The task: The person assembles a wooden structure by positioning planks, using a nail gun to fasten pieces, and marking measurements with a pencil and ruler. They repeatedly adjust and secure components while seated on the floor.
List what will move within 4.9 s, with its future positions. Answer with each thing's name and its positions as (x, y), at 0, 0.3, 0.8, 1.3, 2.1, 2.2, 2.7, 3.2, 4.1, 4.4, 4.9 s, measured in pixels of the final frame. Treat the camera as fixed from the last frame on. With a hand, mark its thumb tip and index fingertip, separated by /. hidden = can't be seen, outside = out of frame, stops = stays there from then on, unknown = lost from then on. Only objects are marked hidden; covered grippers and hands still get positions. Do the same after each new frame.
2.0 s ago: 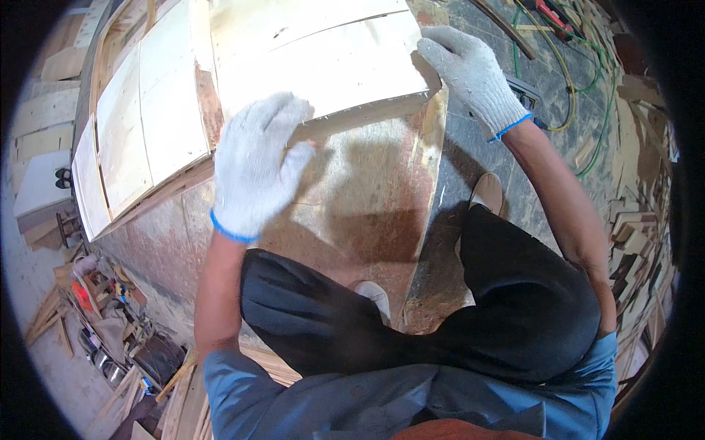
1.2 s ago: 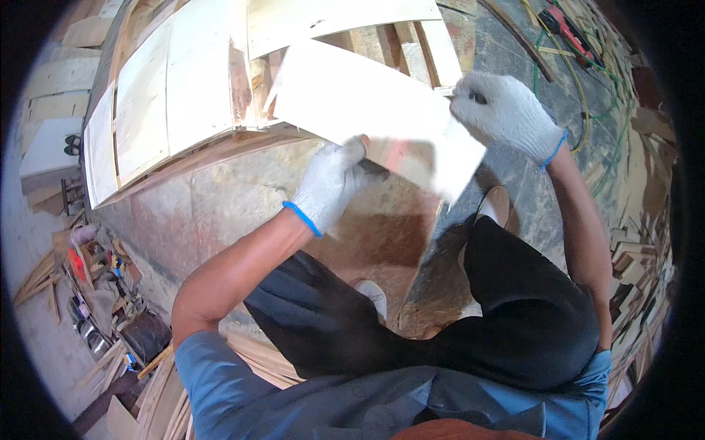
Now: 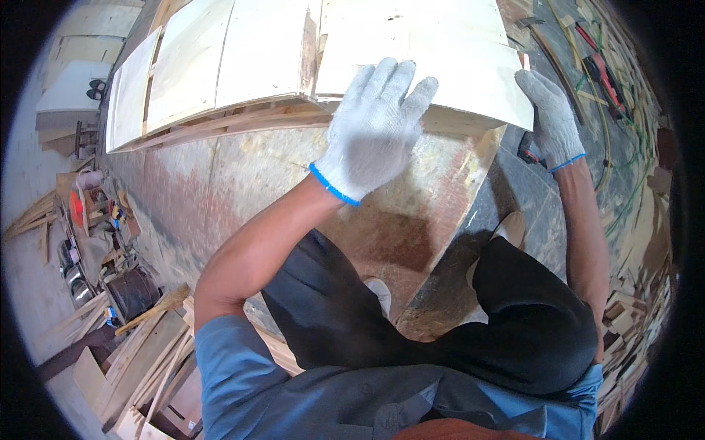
pale plywood panel: (424, 71) (418, 69) (415, 70) (437, 68) (445, 72) (445, 70) (448, 74) (426, 70) (419, 73) (423, 66) (439, 68)
left hand: (412, 125)/(431, 84) (420, 106)/(436, 73) (418, 104)/(433, 76) (403, 105)/(421, 56) (402, 109)/(425, 56) (400, 106)/(424, 55) (402, 100)/(423, 52) (427, 108)/(445, 72) (422, 108)/(438, 76) (412, 105)/(428, 72) (399, 105)/(422, 75)
right hand: (520, 75)/(509, 74) (513, 67)/(508, 76) (514, 68)/(518, 55) (506, 108)/(519, 83) (492, 115)/(513, 81) (491, 112)/(511, 79) (526, 90)/(509, 86) (506, 77)/(509, 69) (510, 77)/(513, 71) (529, 71)/(520, 67) (523, 35)/(524, 30)

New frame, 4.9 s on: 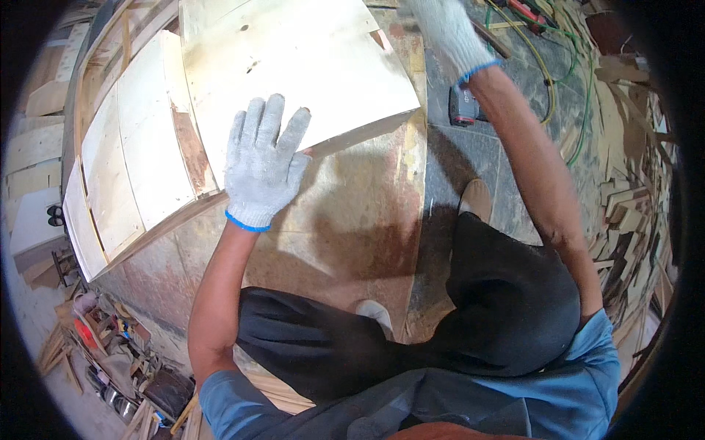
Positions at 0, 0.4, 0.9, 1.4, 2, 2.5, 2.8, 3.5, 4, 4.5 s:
pale plywood panel: (312, 97) (294, 103) (292, 115) (305, 102) (319, 105) (317, 97) (314, 94) (310, 102) stops
gray and red pneumatic nail gun: (467, 104) (467, 104) (467, 104) (467, 104) (477, 102) (460, 96) (396, 58) (473, 84) (428, 136) (471, 101)
left hand: (292, 154)/(297, 115) (292, 153)/(300, 112) (320, 147)/(303, 92) (313, 147)/(301, 93) (299, 145)/(296, 92) (302, 152)/(284, 97) (304, 151)/(284, 97) (306, 152)/(288, 98) (311, 148)/(288, 95) (314, 146)/(290, 94)
right hand: (388, 7)/outside (346, 21)/(358, 6) (355, 22)/(367, 18) (376, 26)/(376, 24) (489, 124)/(493, 110) (470, 113)/(472, 102) (421, 84)/(415, 61) (482, 125)/(473, 85) (453, 169)/(447, 159) (491, 133)/(478, 105)

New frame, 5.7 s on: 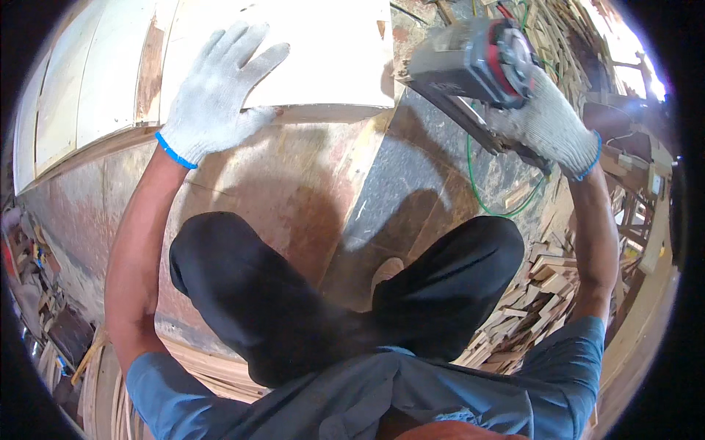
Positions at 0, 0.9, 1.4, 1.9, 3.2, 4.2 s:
pale plywood panel: (290, 64) (284, 54) (260, 53) stops
gray and red pneumatic nail gun: (476, 82) (468, 107) (470, 111) (468, 114) (187, 62) (193, 84)
left hand: (263, 103)/(283, 45) (285, 106)/(284, 63) (206, 113)/(227, 118) (235, 146)/(211, 120) (88, 100)/(80, 85) (79, 89)/(76, 75)
right hand: (481, 119)/(482, 74) (481, 140)/(477, 114) (482, 141)/(474, 114) (478, 147)/(475, 124) (161, 53)/(184, 57) (175, 78)/(198, 81)

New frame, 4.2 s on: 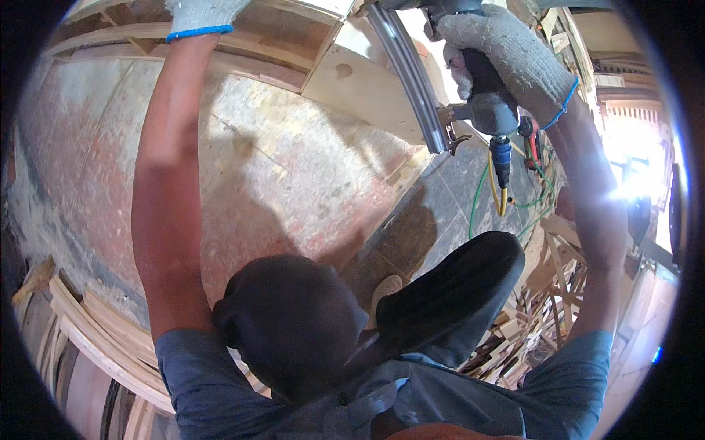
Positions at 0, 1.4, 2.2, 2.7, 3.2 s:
gray and red pneumatic nail gun: (446, 49) (438, 62) (520, 106) (525, 107) (519, 94)
right hand: (438, 32)/(448, 51) (443, 83)/(449, 87) (527, 114)/(528, 126) (536, 115)/(531, 117) (518, 94)/(523, 108)

